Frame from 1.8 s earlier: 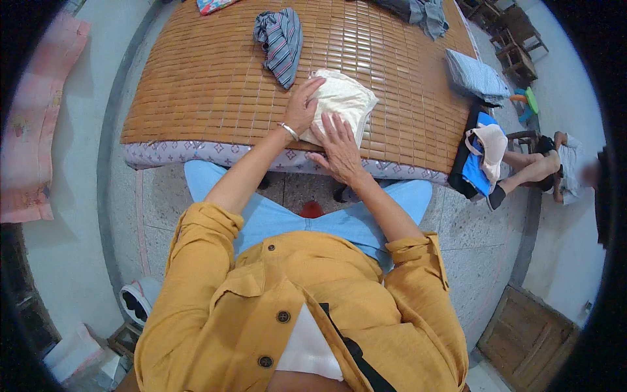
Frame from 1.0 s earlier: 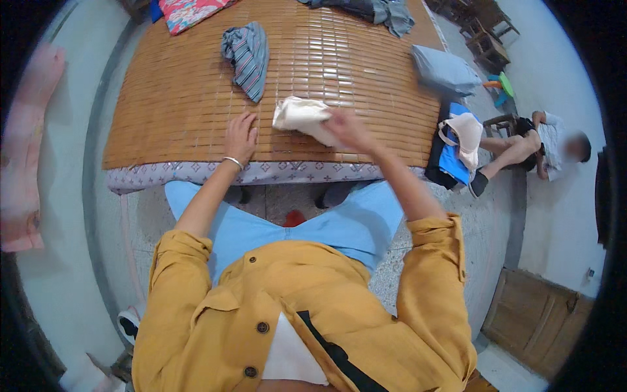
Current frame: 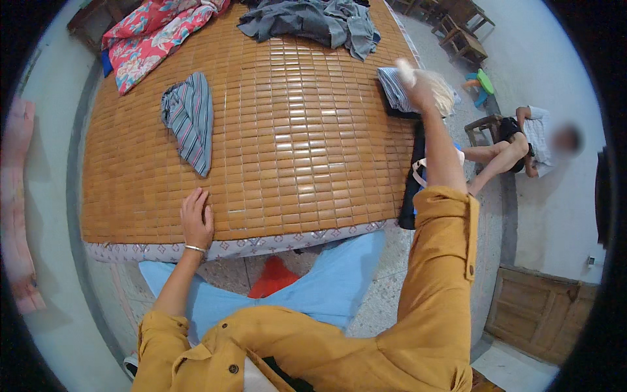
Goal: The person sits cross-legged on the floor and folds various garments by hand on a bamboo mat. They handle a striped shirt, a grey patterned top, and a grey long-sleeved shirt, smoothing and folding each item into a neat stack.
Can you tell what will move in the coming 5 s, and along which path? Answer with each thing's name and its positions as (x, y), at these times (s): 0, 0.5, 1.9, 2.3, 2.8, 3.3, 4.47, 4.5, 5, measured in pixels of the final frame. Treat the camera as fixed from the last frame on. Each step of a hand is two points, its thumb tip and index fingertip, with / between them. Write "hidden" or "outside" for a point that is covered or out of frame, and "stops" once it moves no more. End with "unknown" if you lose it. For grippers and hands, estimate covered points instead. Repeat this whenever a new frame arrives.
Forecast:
cream folded garment: (434, 92) (380, 245) stops
grey striped shorts: (190, 119) (190, 119) (262, 197) (259, 213) (247, 232) (225, 190) (210, 162) (209, 174) (205, 164)
left hand: (207, 208)/(205, 192) (208, 207)/(206, 194) (214, 228)/(207, 225) (201, 236)/(191, 233) (212, 245)/(205, 235) (212, 251)/(211, 239) (87, 187)/(89, 168) (88, 187)/(90, 168) (68, 225)/(73, 203)
right hand: (407, 81)/(412, 72) (288, 108)/(295, 95) (301, 221)/(303, 203) (289, 219)/(298, 213) (289, 221)/(286, 209) (266, 192)/(260, 177) (306, 125)/(290, 113) (299, 137)/(285, 128) (369, 124)/(337, 104)

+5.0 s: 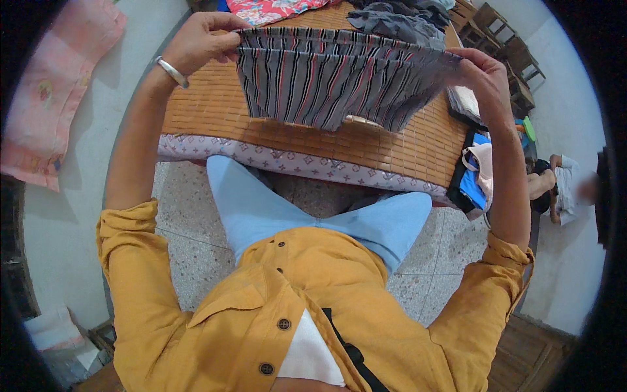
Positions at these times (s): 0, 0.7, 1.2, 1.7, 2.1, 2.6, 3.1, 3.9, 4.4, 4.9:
grey striped shorts: (338, 78) (356, 21) (339, 109) (341, 107) (318, 96) (319, 98) (331, 120) (362, 108) (384, 29) (346, 132)
left hand: (237, 39)/(247, 33) outside (278, 148)/(272, 134) (288, 138)/(283, 134) (296, 129)/(294, 125) (308, 143)/(302, 119) (318, 112)/(327, 95) (326, 52)/(325, 40) (333, 11)/(339, 3) (292, 175)/(301, 169)
right hand: (460, 59)/(447, 51) (469, 44)/(464, 28) (387, 161)/(389, 156) (390, 147)/(394, 149) (300, 132)/(303, 119) (323, 144)/(324, 120) (345, 146)/(353, 128) (416, 75)/(411, 39) (431, 35)/(430, 20) (364, 192)/(356, 179)

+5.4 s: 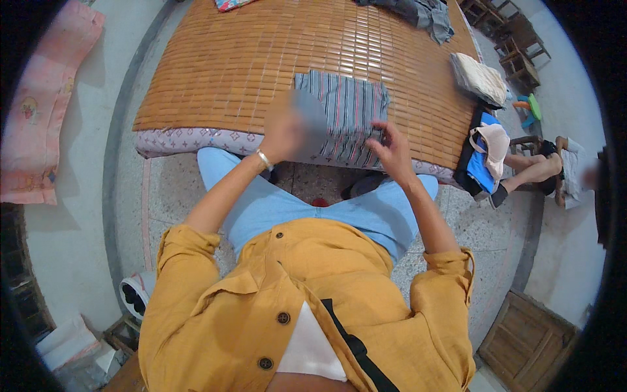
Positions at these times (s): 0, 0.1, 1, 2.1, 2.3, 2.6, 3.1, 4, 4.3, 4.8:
grey striped shorts: (340, 118) (342, 116) (346, 114) (312, 99) (308, 108) (306, 132) (216, 54) (168, 91) (164, 100) (164, 100)
left hand: (298, 138)/(302, 123) (308, 126)/(305, 108) (318, 103)/(320, 95) (312, 127)/(313, 129) (301, 131)/(315, 134) (294, 148)/(295, 140) (206, 49)/(208, 45) (163, 107)/(147, 103) (247, 94)/(237, 80) (289, 104)/(290, 88)
right hand: (369, 145)/(373, 125) (366, 134)/(375, 113) (371, 107)/(369, 106) (337, 121)/(327, 101) (331, 123)/(319, 109) (322, 141)/(316, 130) (350, 136)/(350, 128) (336, 137)/(331, 133) (370, 110)/(369, 104) (409, 78)/(410, 74)

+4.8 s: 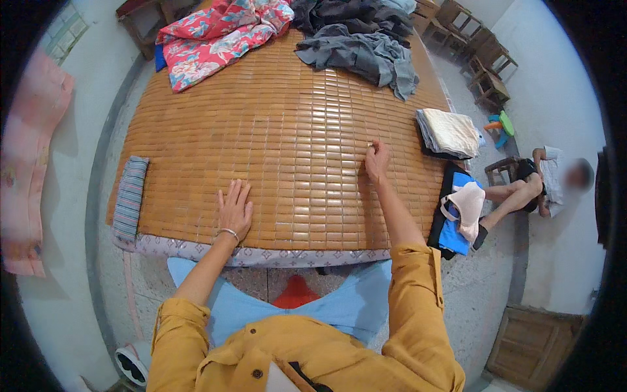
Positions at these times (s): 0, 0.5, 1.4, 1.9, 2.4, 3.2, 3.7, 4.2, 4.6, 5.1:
grey patterned top with blue collar: (362, 56) (362, 56) (253, 165) (255, 185) (253, 190) (287, 192) (302, 159) (251, 190) (260, 218) (265, 224)
grey long-sleeved shirt: hidden hidden (346, 111) (347, 124) (378, 108) (383, 124) stops
left hand: (249, 203)/(247, 185) (246, 210)/(246, 191) (245, 208)/(243, 201) (254, 237)/(254, 227) (229, 239)/(233, 233) (220, 240)/(217, 228) (141, 175)/(136, 170) (255, 232)/(242, 214) (256, 239)/(274, 233) (272, 283)/(269, 254)
right hand: (372, 147)/(374, 141) (372, 94)/(376, 81) (277, 237)/(285, 232) (309, 220)/(310, 205) (417, 175)/(426, 166) (361, 212)/(364, 201) (459, 208)/(468, 189) (325, 270)/(332, 240) (275, 331)/(254, 313) (273, 334)/(256, 313)

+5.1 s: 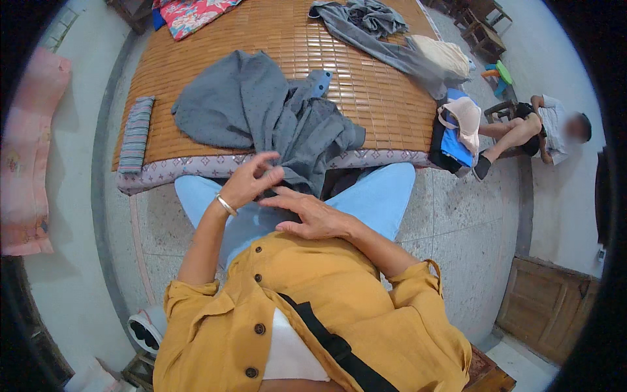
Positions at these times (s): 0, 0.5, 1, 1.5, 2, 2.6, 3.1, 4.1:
grey patterned top with blue collar: (269, 120) (250, 146) (238, 163) (293, 116) (296, 143) (297, 139) (298, 141) (236, 175)
left hand: (279, 177)/(274, 151) (241, 202)/(237, 194) (230, 255)/(222, 243) (171, 134)/(160, 123) (191, 148)/(190, 146) (326, 186)/(320, 161) (226, 146)/(228, 134) (133, 226)/(139, 182)
right hand: (281, 229)/(263, 204) (328, 145)/(323, 130) (285, 162)/(268, 149) (441, 45)/(468, 13) (360, 121)/(364, 110) (345, 127)/(351, 115) (343, 141)/(354, 115) (309, 186)/(294, 144)

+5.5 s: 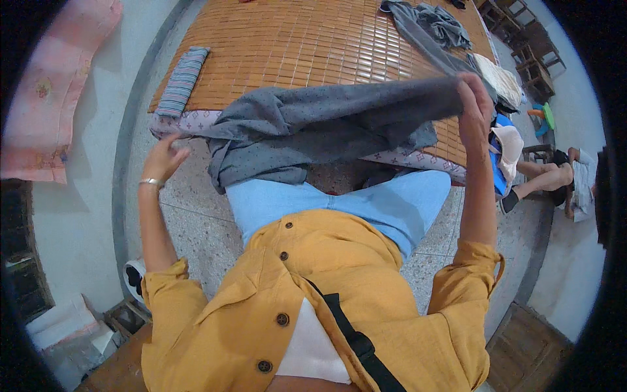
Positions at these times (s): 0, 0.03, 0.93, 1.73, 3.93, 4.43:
grey patterned top with blue collar: (318, 122) (317, 123) (309, 81) (300, 117) (330, 68) (351, 74)
left hand: (190, 152)/(182, 135) (202, 138)/(195, 120) (169, 29)/(169, 16) (234, 165)/(231, 149) unknown
right hand: (464, 84)/(457, 79) (469, 89)/(461, 84) (514, 48)/(511, 41) (455, 140)/(455, 137) unknown

